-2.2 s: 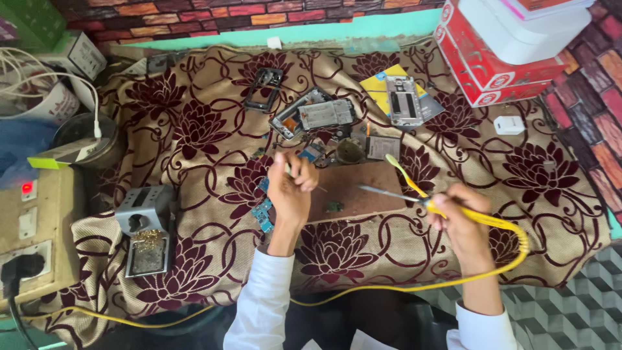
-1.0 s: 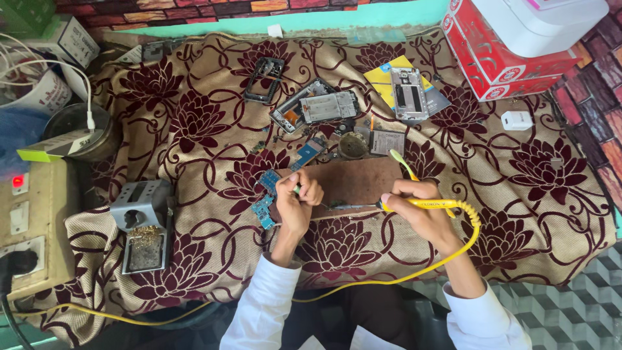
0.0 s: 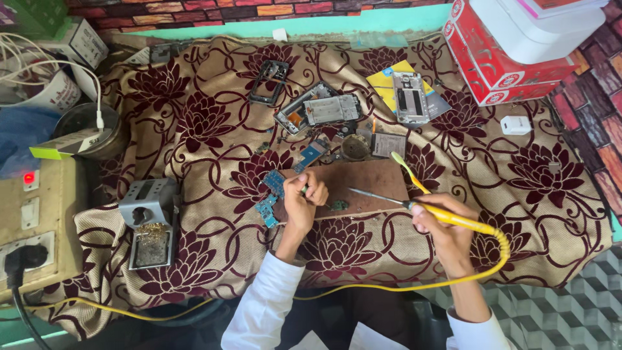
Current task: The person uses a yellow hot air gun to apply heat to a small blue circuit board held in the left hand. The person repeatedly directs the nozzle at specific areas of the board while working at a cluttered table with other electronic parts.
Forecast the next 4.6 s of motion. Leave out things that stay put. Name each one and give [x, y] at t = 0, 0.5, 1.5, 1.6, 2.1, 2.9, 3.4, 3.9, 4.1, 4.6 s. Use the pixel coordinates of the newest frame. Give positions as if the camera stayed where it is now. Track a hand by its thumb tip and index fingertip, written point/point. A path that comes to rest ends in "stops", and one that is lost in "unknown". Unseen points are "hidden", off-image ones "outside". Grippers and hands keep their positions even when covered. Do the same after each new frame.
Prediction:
yellow soldering iron: [424, 209] [398, 220] [385, 217] [385, 216] [385, 217] [378, 209] stops
left hand: [302, 176]/[306, 195] [304, 177]/[308, 196] [305, 180]/[308, 197] [306, 180]/[309, 197] [305, 180]/[307, 196] [306, 179]/[309, 196] [307, 179]/[310, 196] [308, 178]/[310, 195] [309, 179]/[311, 196] [314, 180]/[315, 197]
right hand: [417, 209]/[418, 202] [384, 214]/[394, 222] [370, 211]/[382, 221] [370, 212]/[383, 222] [371, 212]/[383, 221] [364, 207]/[378, 213] stops

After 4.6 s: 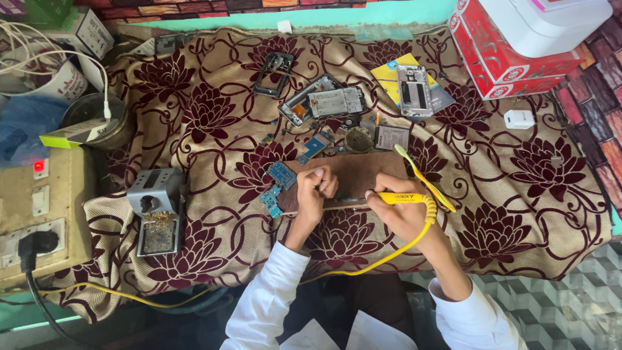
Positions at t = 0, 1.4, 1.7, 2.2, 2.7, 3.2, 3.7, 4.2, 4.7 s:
yellow soldering iron: [384, 197] [384, 200] [384, 202] [384, 202] [385, 202] [384, 205] [397, 202] [392, 206] [387, 201]
thin green-handled tool: [318, 188] [312, 192] [310, 196] [308, 197] [310, 199] [315, 198] stops
left hand: [319, 171]/[320, 189] [312, 178]/[314, 195] [307, 182]/[311, 199] [301, 184]/[310, 201] [303, 185]/[312, 201] [313, 181]/[316, 199] stops
right hand: [370, 194]/[386, 200] [370, 200]/[383, 204] [370, 200]/[384, 203] [370, 200]/[385, 206] [371, 199]/[385, 207] [369, 203]/[384, 208] [382, 197]/[396, 206] [377, 202]/[390, 212] [372, 196]/[387, 207]

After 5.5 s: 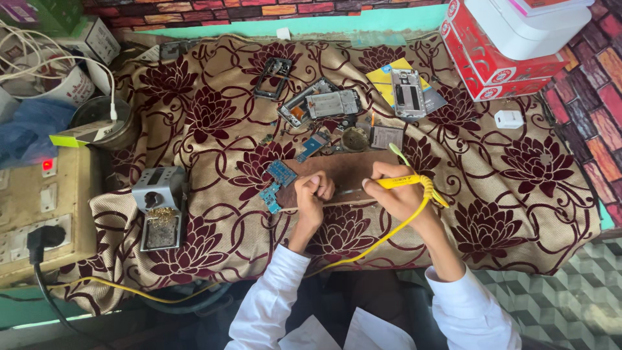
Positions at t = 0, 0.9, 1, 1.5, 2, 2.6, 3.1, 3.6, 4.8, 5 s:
yellow soldering iron: [381, 184] [393, 191] [392, 192] [389, 203] [388, 208] [381, 208] [386, 209] [387, 219] [382, 224] [379, 223]
right hand: [366, 183]/[383, 191] [378, 188]/[391, 195] [377, 188]/[390, 196] [373, 199]/[385, 206] [372, 203]/[384, 211] [366, 201]/[382, 213] [374, 202]/[386, 213] [376, 210]/[385, 222] [370, 213]/[381, 227] [367, 213]/[378, 226]

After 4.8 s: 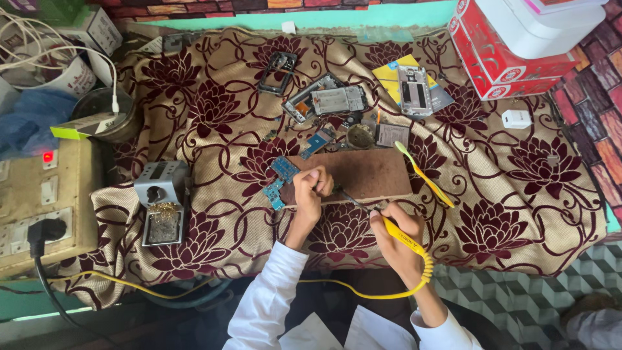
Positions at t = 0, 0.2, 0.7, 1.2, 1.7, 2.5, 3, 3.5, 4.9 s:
yellow soldering iron: [386, 224] [383, 223] [382, 233] [383, 232] [451, 189] [405, 145] [402, 207] [402, 147] [401, 213]
right hand: [374, 212]/[385, 226] [371, 212]/[382, 225] [369, 220]/[382, 234] [370, 221]/[380, 233] [438, 172]/[444, 188] [393, 138]/[402, 147] [390, 201]/[398, 210] [390, 138]/[398, 146] [387, 206]/[393, 215]

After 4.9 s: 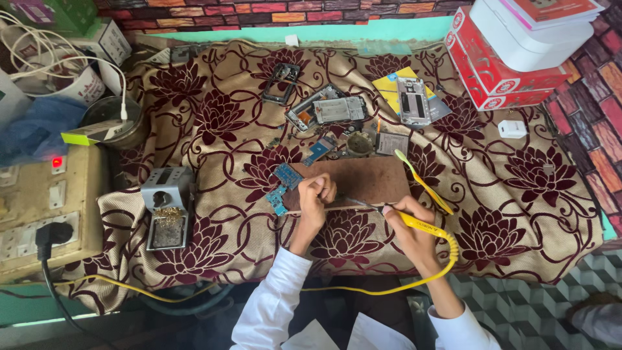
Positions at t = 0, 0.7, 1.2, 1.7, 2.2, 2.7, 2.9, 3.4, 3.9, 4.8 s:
yellow soldering iron: [400, 217] [397, 224] [399, 224] [400, 226] [399, 229] [393, 231] [392, 233] [392, 237] [391, 236] [387, 233]
right hand: [387, 210]/[393, 219] [385, 217]/[392, 226] [387, 217]/[394, 226] [388, 219]/[397, 228] [388, 221]/[397, 231] [383, 224]/[390, 233] [381, 225]/[389, 235] [381, 228]/[387, 236] [380, 226]/[386, 235] [376, 222]/[383, 232]

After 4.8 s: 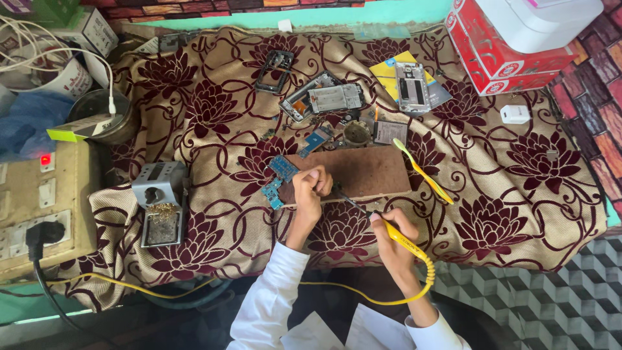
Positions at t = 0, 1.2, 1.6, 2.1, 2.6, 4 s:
yellow soldering iron: [387, 227] [388, 226] [388, 227] [380, 229] [391, 228] [372, 239]
right hand: [375, 216]/[382, 226] [376, 216]/[383, 224] [376, 216]/[382, 225] [367, 219]/[377, 229] [386, 219]/[386, 228] [362, 233]/[370, 232]

